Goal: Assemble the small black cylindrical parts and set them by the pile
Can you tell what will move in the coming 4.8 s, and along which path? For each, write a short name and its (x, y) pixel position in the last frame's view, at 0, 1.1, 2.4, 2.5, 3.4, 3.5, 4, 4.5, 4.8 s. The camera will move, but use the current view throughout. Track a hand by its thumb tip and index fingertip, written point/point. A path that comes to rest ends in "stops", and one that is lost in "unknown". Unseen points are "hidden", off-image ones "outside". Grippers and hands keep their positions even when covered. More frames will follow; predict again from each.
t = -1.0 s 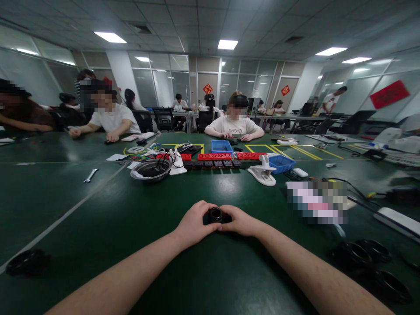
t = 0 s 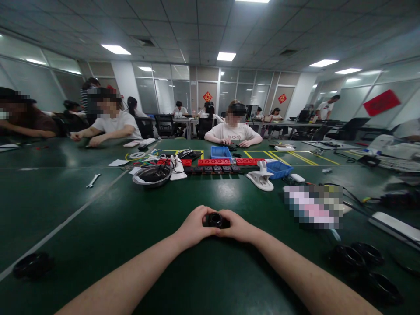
right hand: (215, 234)/(212, 222) (219, 236)/(213, 225) (220, 239)/(213, 226) (220, 239)/(212, 226) (220, 239)/(212, 227) (221, 239)/(214, 226) (213, 226)/(219, 219) (219, 237)/(214, 225) (218, 237)/(214, 225)

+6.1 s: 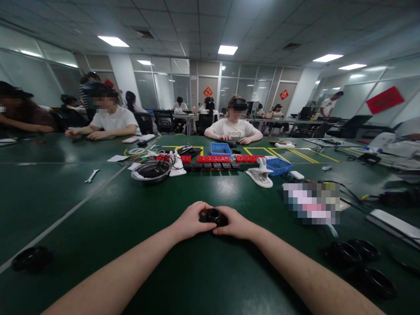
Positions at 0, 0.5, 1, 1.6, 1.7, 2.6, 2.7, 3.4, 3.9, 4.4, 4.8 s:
left hand: (215, 225)/(214, 214) (217, 227)/(217, 210) (217, 227)/(217, 213) (217, 221)/(213, 210) (217, 221)/(213, 210) (218, 229)/(219, 212) (218, 229)/(219, 214) (221, 232)/(219, 216) (218, 225)/(217, 213) stops
right hand: (214, 233)/(210, 215) (217, 231)/(211, 217) (218, 229)/(213, 220) (212, 223)/(219, 217) (211, 223)/(218, 215) (220, 232)/(212, 221) (220, 233)/(212, 221) (217, 236)/(220, 219) (212, 231)/(213, 215) (220, 231)/(215, 221) (219, 231)/(215, 222)

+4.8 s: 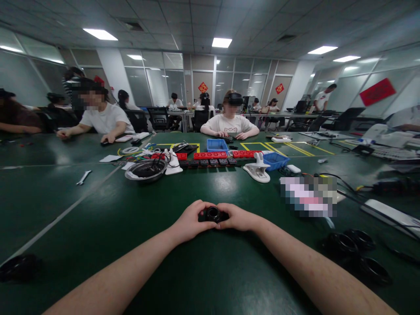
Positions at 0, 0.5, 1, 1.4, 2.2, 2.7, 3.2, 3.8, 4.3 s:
right hand: (217, 229)/(213, 219) (217, 229)/(212, 219) (212, 230)/(215, 216) (209, 227)/(209, 209) (217, 228)/(211, 218) (217, 228)/(211, 218) (215, 230)/(213, 217) (213, 231)/(210, 213) (215, 230)/(212, 219)

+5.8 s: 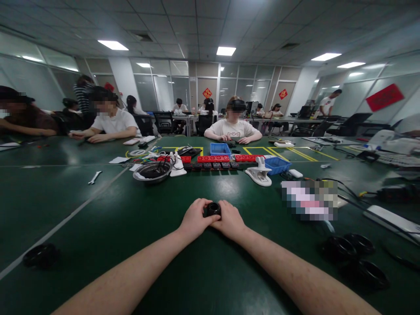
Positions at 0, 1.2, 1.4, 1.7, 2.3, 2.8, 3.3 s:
left hand: (218, 217)/(214, 205) (216, 223)/(217, 208) (216, 223)/(217, 208) (218, 223)/(216, 209) stops
right hand: (210, 221)/(215, 209) (218, 226)/(214, 219) (218, 226)/(215, 219) (216, 229)/(220, 217) (215, 230)/(213, 217) (218, 228)/(214, 219) (217, 229)/(217, 218)

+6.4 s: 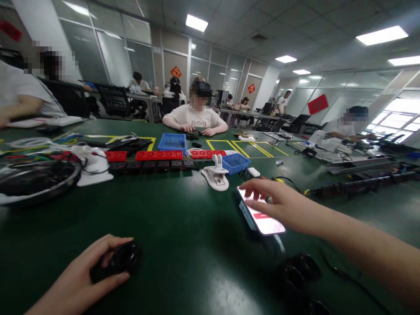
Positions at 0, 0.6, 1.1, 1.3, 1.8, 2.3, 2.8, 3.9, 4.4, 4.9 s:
black cylindrical plastic part: hidden (96, 278) (111, 260) (110, 262) (101, 280) (98, 281) (106, 271) (99, 278) (99, 277) (108, 268)
right hand: (249, 203)/(241, 190) outside/(98, 271) (113, 276)/(128, 257) (100, 290)/(116, 253) outside/(102, 283) outside/(100, 285) (101, 306)/(121, 269) (101, 311)/(105, 282) (101, 307)/(102, 284) (104, 293)/(123, 262)

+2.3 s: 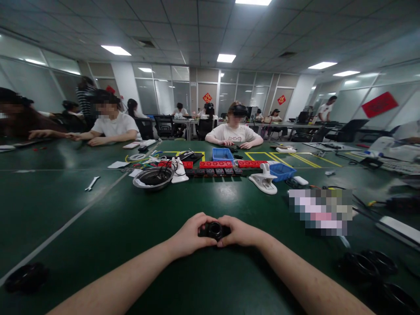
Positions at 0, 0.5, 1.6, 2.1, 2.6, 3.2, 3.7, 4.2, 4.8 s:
right hand: (219, 248)/(212, 235) (215, 247)/(219, 231) (218, 247)/(214, 234) (218, 245)/(213, 235) (213, 242)/(217, 228) (216, 245)/(211, 229) (216, 242)/(212, 231) (217, 242)/(212, 231) (212, 242)/(218, 227)

